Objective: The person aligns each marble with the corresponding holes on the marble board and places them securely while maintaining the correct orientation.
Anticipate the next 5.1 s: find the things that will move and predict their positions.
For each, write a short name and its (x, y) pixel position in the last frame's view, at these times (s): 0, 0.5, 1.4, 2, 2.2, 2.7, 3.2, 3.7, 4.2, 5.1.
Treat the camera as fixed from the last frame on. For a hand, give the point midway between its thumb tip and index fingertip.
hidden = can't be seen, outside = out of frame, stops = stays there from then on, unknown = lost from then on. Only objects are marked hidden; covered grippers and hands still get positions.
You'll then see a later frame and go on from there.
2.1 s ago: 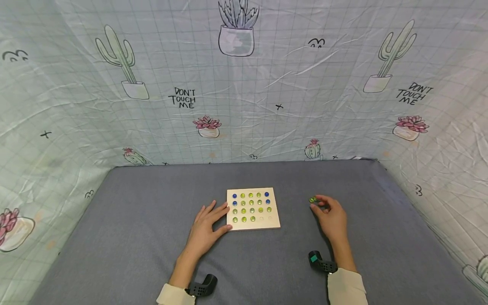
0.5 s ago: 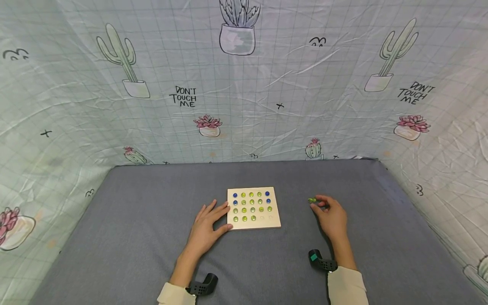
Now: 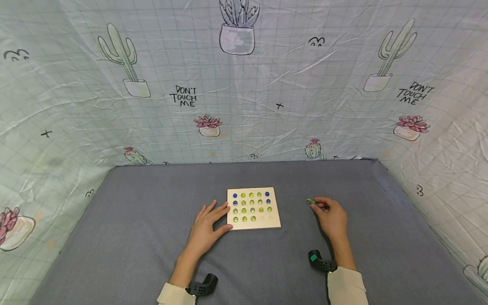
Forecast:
green glass marble: (312, 201) (312, 201) (312, 200) (312, 200) (311, 201) (305, 203) (295, 205) (284, 207) (277, 209) (266, 213)
right hand: (313, 203) (312, 203) (313, 203) (311, 203) (311, 203) (304, 203) (293, 204) (282, 207) (276, 211) (263, 216)

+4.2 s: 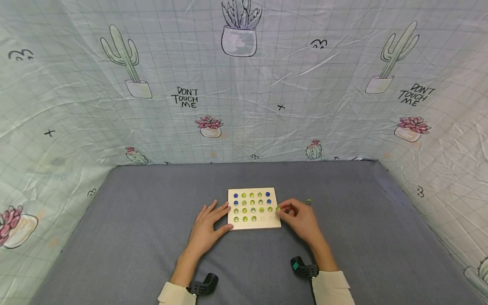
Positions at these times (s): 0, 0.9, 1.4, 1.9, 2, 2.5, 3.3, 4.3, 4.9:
green glass marble: (278, 210) (266, 214) (264, 217) stops
right hand: (276, 212) (264, 217) (262, 219) (261, 219) (261, 219) (261, 219) (261, 219) (264, 217) (288, 204)

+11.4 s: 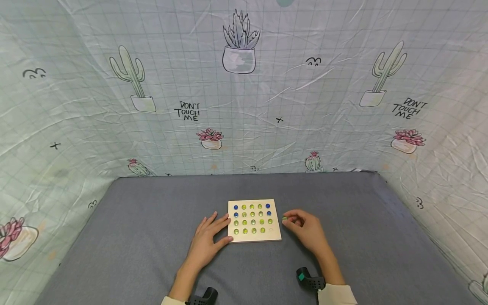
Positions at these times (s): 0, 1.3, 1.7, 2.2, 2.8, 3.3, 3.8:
green glass marble: (284, 219) (273, 226) stops
right hand: (283, 220) (271, 230) stops

